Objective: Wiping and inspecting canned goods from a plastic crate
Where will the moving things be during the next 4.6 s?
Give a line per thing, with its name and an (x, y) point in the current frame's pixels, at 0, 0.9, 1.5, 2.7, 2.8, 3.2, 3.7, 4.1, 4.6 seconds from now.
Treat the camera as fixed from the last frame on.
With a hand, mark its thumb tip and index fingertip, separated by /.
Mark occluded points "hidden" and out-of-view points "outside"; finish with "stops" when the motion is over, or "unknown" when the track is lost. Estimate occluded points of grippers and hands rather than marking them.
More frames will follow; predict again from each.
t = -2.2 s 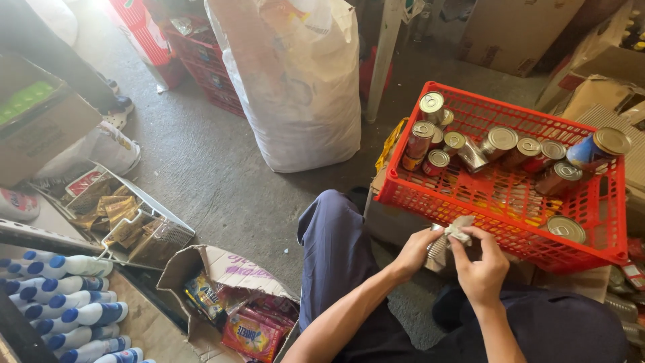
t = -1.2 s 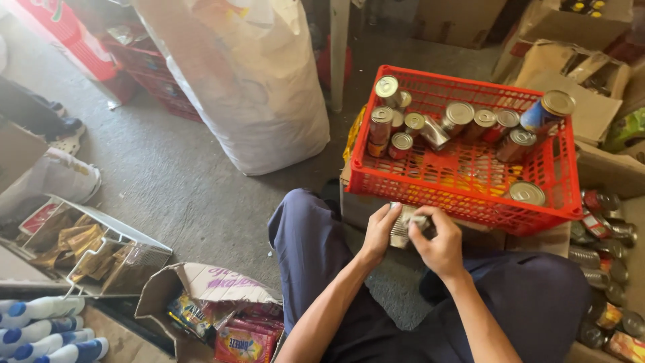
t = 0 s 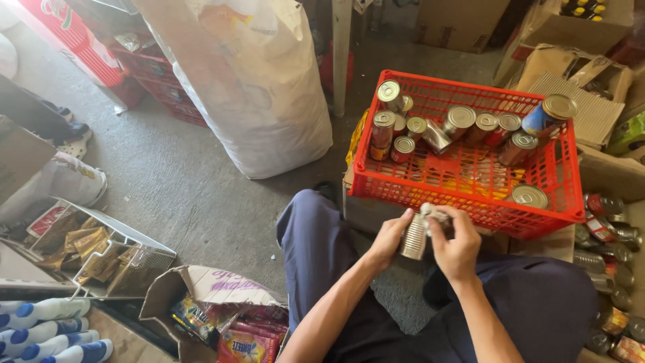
ribbed silver can: (415, 237) (406, 229) (414, 238) (422, 239) (424, 239) (421, 237) (406, 233) (400, 231) (403, 225)
small whitish wiping rag: (434, 215) (410, 241) (428, 222) (439, 239) (446, 233) (436, 244) (429, 245) (417, 250) (435, 248)
left hand: (412, 210)/(420, 226) (401, 204)/(410, 214) (415, 209)/(423, 222) (428, 253)/(432, 224) (428, 252)/(431, 225) (423, 251)/(429, 227) (397, 206)/(412, 224) (397, 208)/(404, 226) (406, 202)/(405, 218)
right hand: (428, 218)/(436, 209) (405, 252)/(408, 242) (423, 231)/(430, 227) (433, 244)/(429, 235) (441, 234)/(442, 227) (432, 235)/(434, 231) (433, 243)/(437, 238) (417, 245)/(421, 244) (434, 250)/(437, 248)

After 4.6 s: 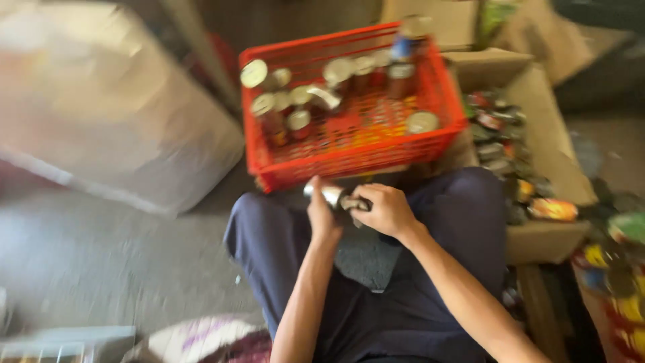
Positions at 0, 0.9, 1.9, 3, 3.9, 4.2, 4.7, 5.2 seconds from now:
ribbed silver can: (326, 194) (395, 217) (493, 218) hidden hidden hidden hidden hidden
small whitish wiping rag: (354, 205) hidden hidden hidden hidden (355, 84) (379, 191) hidden
slim dented silver can: (324, 98) (324, 98) (324, 98) (324, 98) (319, 99) (334, 94) (366, 190) (338, 175)
left hand: (316, 173)/(326, 186) (408, 231)/(387, 214) (477, 246)/(497, 218) (447, 219)/(445, 214) (344, 176)/(346, 184) (335, 173)/(339, 180) (366, 186)/(375, 199) (330, 171)/(347, 178)

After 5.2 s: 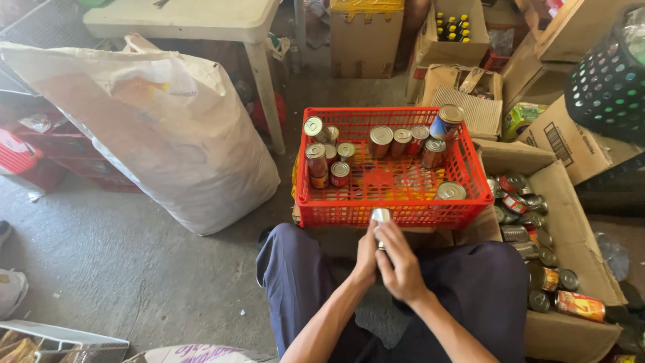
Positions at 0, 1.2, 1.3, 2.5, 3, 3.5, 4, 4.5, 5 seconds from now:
small whitish wiping rag: hidden (386, 235) (385, 230) (391, 240) (391, 250) (402, 238) (404, 235) (389, 245) (394, 236)
slim dented silver can: (381, 224) (383, 223) (381, 222) (386, 226) (388, 229) (392, 237) (395, 246) (384, 238) (388, 245)
left hand: (374, 219)/(387, 230) (376, 221)/(384, 222) (374, 222)/(380, 220) (379, 226)/(384, 222) (374, 224)/(386, 224) (393, 231)/(399, 241) (394, 232)/(400, 232) (380, 223)/(387, 232) (387, 223)/(393, 228)
right hand: (378, 249)/(374, 230) (380, 247)/(388, 214) (378, 251)/(385, 217) (387, 239)/(392, 234) (386, 247)/(390, 245) (402, 236)/(405, 237) (403, 233)/(406, 230) (389, 245)/(390, 239) (396, 236)/(400, 232)

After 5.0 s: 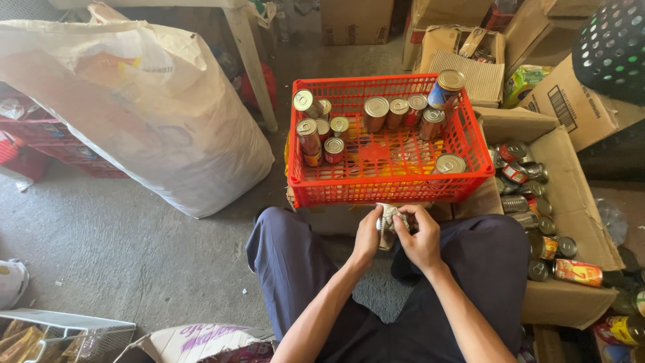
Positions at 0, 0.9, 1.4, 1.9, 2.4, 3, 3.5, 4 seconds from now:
small whitish wiping rag: (391, 217) (387, 227) (388, 223) (390, 218) (383, 230) (385, 230) (379, 235) (381, 237)
left hand: (384, 204)/(390, 208) (380, 206)/(387, 211) (380, 206)/(386, 214) (382, 206)/(387, 215) (373, 202)/(383, 209) (369, 201)/(379, 212) stops
right hand: (394, 217)/(397, 212) (382, 229)/(389, 226) (390, 220)/(394, 215) (392, 214)/(394, 212) (378, 230)/(380, 226) (381, 231)/(382, 228) (379, 237)/(380, 235) (377, 241)/(380, 238)

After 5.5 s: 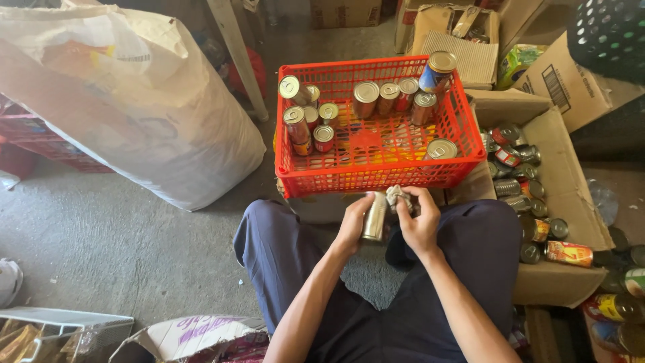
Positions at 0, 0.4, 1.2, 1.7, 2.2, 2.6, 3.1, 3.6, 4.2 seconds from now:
small whitish wiping rag: (398, 197) (389, 211) (395, 217) (390, 225) (394, 223) (399, 214) (376, 221) (380, 226) (466, 220)
slim dented silver can: (375, 216) (373, 216) (380, 217) (378, 222) (378, 217) (374, 220) (361, 209) (363, 210) (449, 217)
left hand: (372, 191)/(380, 203) (373, 189)/(381, 203) (380, 230)/(383, 207) (376, 236)/(380, 209) (378, 231)/(379, 204) (383, 206)/(378, 211) (346, 186)/(362, 200) (353, 188)/(362, 205) (454, 226)/(445, 204)
right hand: (397, 202)/(397, 194) (383, 209)/(382, 204) (390, 216)/(394, 215) (385, 227)/(381, 221) (388, 221)/(391, 217) (399, 211)/(395, 204) (374, 221)/(376, 220) (376, 225)/(380, 225) (443, 222)/(451, 196)

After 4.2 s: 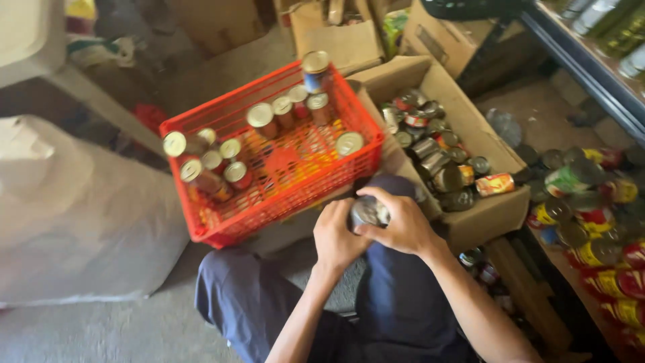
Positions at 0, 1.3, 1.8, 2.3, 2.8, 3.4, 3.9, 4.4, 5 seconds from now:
small whitish wiping rag: (379, 212) (416, 166) (327, 128) (327, 133) (319, 179) (270, 245) (280, 245) (283, 241) (277, 244)
wide ribbed silver can: (350, 145) (350, 145) (332, 148) (311, 150) (285, 226) (276, 228) (289, 232) stops
left hand: (374, 220)/(358, 202) (354, 203)/(346, 203) (331, 196)/(331, 195) (310, 204)/(308, 202) (270, 217)/(291, 211) (257, 213)/(278, 211) (273, 214)/(289, 214) (272, 216)/(283, 220) (264, 215)/(286, 212)
right hand: (358, 224)/(360, 193) (403, 163)/(404, 162) (319, 138)/(328, 127) (313, 164)/(325, 134) (312, 179)/(296, 165) (279, 243)/(263, 241) (287, 248)/(277, 247) (292, 241)/(281, 242) (287, 246)/(275, 247)

